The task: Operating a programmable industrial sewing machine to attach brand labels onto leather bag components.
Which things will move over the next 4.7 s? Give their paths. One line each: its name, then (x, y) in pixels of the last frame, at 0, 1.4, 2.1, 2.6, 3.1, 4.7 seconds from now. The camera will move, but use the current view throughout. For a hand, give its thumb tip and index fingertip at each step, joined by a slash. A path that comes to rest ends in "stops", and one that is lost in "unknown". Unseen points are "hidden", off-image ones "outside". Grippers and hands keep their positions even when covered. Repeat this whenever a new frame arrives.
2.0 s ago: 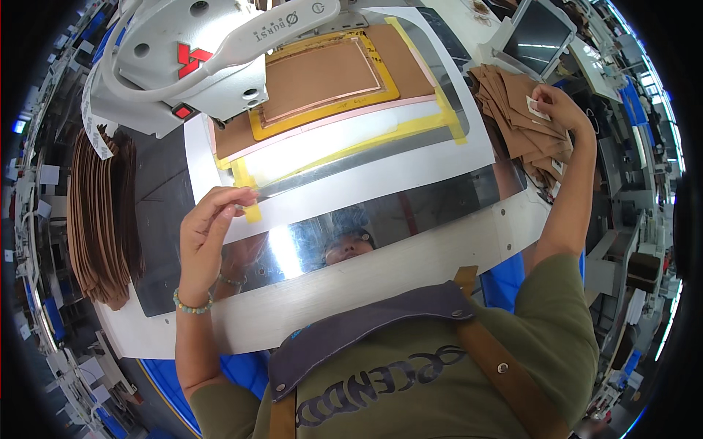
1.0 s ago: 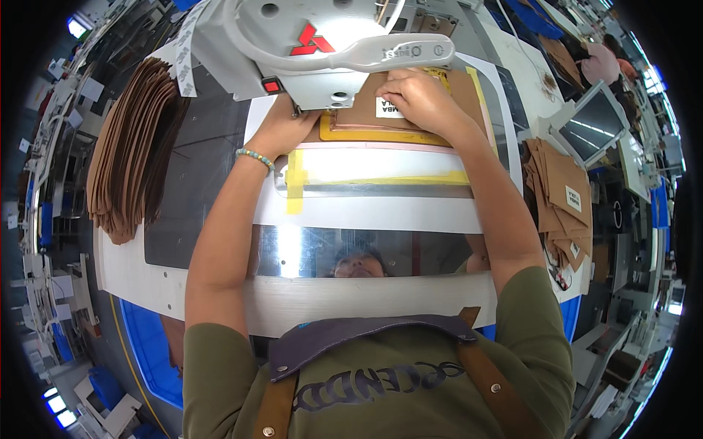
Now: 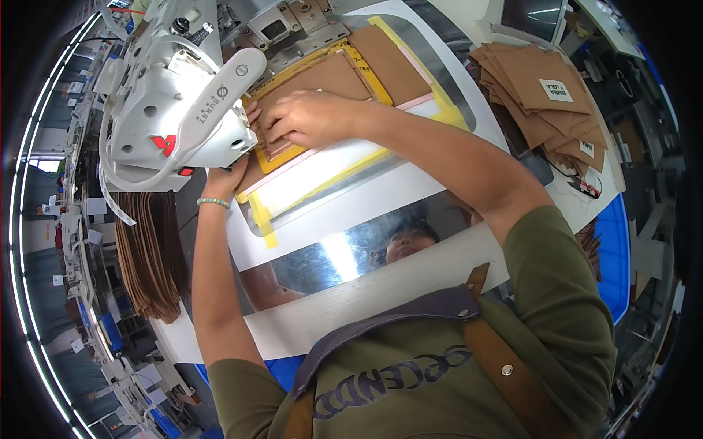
brown pocket piece with white label: (319, 97) (313, 96) (315, 97) (325, 126) (335, 150) (323, 152)
left hand: (252, 138)/(255, 117) (254, 137)/(260, 110) (252, 147)/(249, 129) (224, 156)/(228, 147) (243, 185)/(244, 169) (324, 183)/(319, 152)
right hand: (287, 137)/(272, 141) (294, 130)/(279, 140) (293, 120)/(279, 121) (296, 131)/(281, 136) (303, 151)/(291, 154) (384, 122)/(367, 111)

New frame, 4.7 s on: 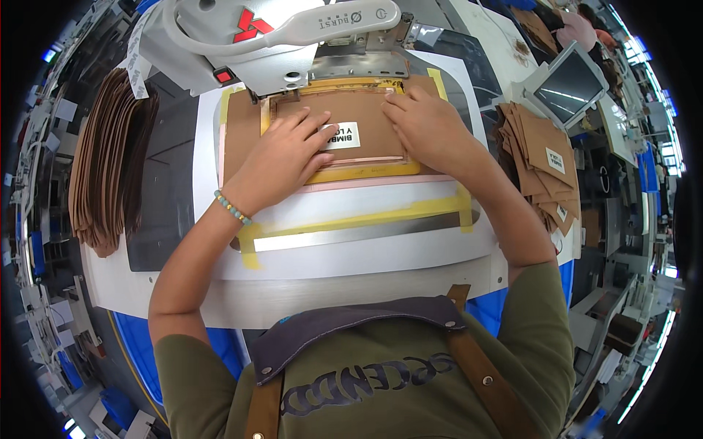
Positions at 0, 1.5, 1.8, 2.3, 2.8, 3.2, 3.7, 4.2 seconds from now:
brown pocket piece with white label: (335, 130) (252, 138) (253, 135) (250, 139) (250, 130) (251, 114) (251, 98) (248, 98)
left hand: (326, 158)/(333, 128) (286, 140)/(294, 119) (252, 159)/(263, 139) (277, 199)/(293, 159) (280, 185)/(294, 150) (282, 164)/(289, 130) (279, 129)/(280, 106) (177, 116)/(174, 101)
right hand: (401, 126)/(390, 110) (369, 141)/(354, 120) (332, 173)/(314, 158) (320, 180)/(296, 166) (316, 182)/(297, 165) (360, 156)/(347, 142) (375, 139)/(361, 130) (369, 143)/(357, 137)

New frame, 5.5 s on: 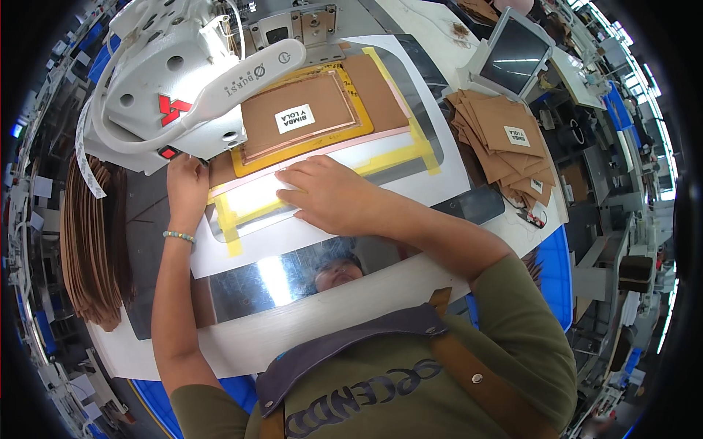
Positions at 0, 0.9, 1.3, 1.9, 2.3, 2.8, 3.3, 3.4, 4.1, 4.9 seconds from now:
brown pocket piece with white label: (295, 115) (125, 288) (190, 397) (224, 397) (223, 400) hidden hidden hidden hidden hidden
large brown bag panel: (301, 117) (132, 271) (179, 384) (207, 383) (205, 391) hidden hidden hidden hidden hidden
thin translucent tape strip: hidden hidden hidden hidden hidden hidden hidden hidden (257, 184) (267, 144)
left hand: (200, 163)/(198, 162) (109, 339)/(96, 335) (199, 438)/(185, 433) (225, 401)/(218, 405) (216, 387)/(212, 388) (140, 395)/(137, 396) (258, 214)/(242, 191) (260, 212)/(242, 194) (245, 211)/(237, 212) (246, 197)/(235, 171)
right hand: (298, 215)/(281, 194) (309, 201)/(285, 184) (310, 190)/(288, 173) (311, 189)/(289, 173) (333, 186)/(306, 176) (309, 182)/(301, 168) (313, 187)/(307, 175) (314, 187)/(308, 175) (292, 179)/(281, 163) (281, 137)/(279, 134)

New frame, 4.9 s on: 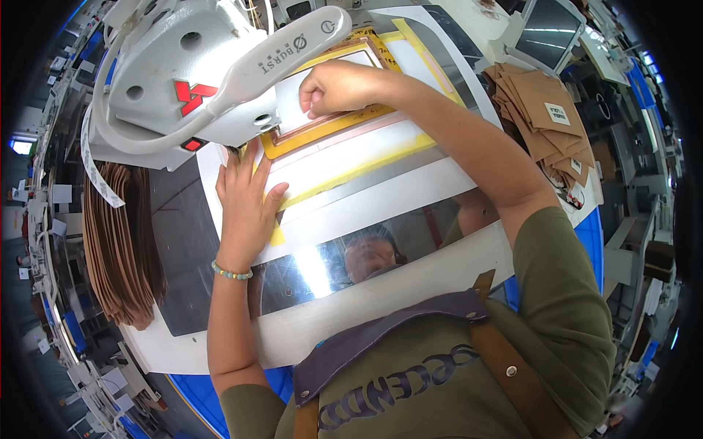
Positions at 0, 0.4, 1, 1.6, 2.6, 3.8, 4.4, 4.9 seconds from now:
thin translucent tape strip: (299, 124) (294, 120) (371, 97) (379, 90) (310, 117) (333, 100) (380, 94) (379, 95)
left hand: (281, 182)/(267, 155) (285, 183)/(266, 153) (284, 179)/(265, 150) (282, 180)/(266, 152) (297, 181)/(273, 151) stops
right hand: (314, 117)/(311, 113) (305, 116)/(301, 112) (385, 92)/(382, 92) (388, 73)/(377, 81) (312, 108)/(320, 107) (337, 79)/(342, 81) (389, 86)/(385, 89) (390, 90)/(386, 91)

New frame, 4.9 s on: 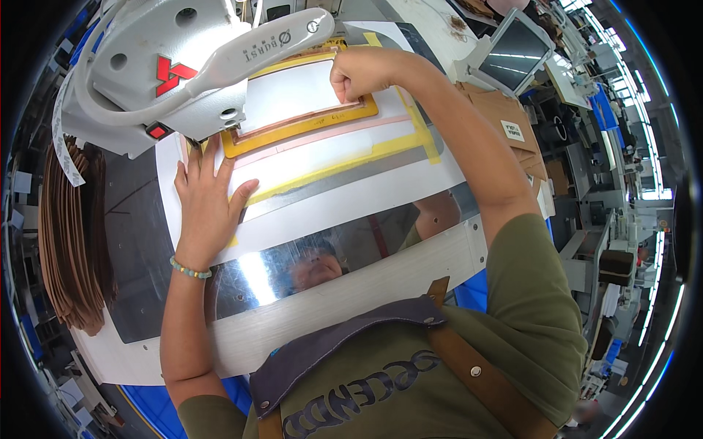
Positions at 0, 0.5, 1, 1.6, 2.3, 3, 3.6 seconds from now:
large brown bag panel: hidden hidden hidden hidden hidden (54, 234) (52, 206)
stack of brown bag panels: (75, 236) (75, 236) (75, 236) (55, 251) (73, 228) (74, 237) (80, 227)
thin translucent tape strip: (341, 104) (340, 104) (270, 124) hidden hidden hidden hidden
right hand: (352, 100)/(347, 101) (355, 89)/(348, 99) (280, 103)/(269, 113) (340, 109)/(326, 107) (345, 119)/(331, 120) (342, 126)/(329, 128) (340, 128)/(329, 130)

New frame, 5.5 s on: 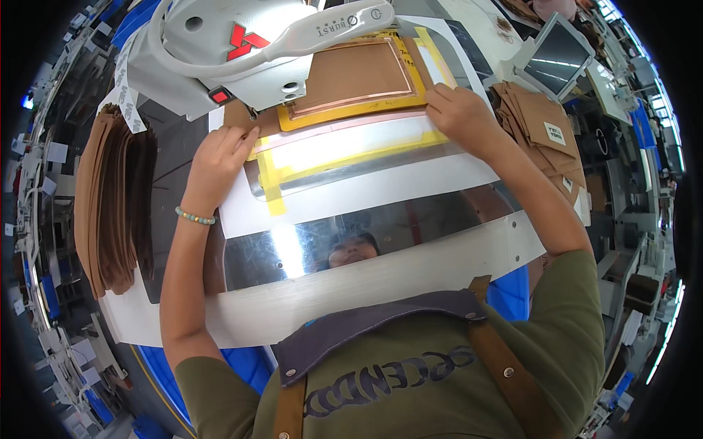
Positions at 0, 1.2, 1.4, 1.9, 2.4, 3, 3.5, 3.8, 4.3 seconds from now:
large brown bag panel: (335, 81) (351, 86) stops
brown pocket piece with white label: (546, 125) (546, 125) (546, 125) (546, 125) (555, 131) (496, 73) (336, 79) stops
left hand: (236, 155)/(248, 134) (253, 177)/(255, 142) (253, 176)/(253, 141) (251, 175)/(253, 141) (245, 171)/(249, 139) (230, 161)/(235, 132) (263, 118)/(266, 104) (279, 115)/(293, 95) (237, 110)/(243, 95)
right hand: (435, 113)/(435, 115) (445, 129)/(446, 102) (443, 129)/(444, 104) (445, 129)/(445, 107) (514, 107)/(514, 90) (502, 70)/(498, 67) (340, 72)/(336, 70) (332, 86)/(326, 84) (315, 113)/(289, 114)

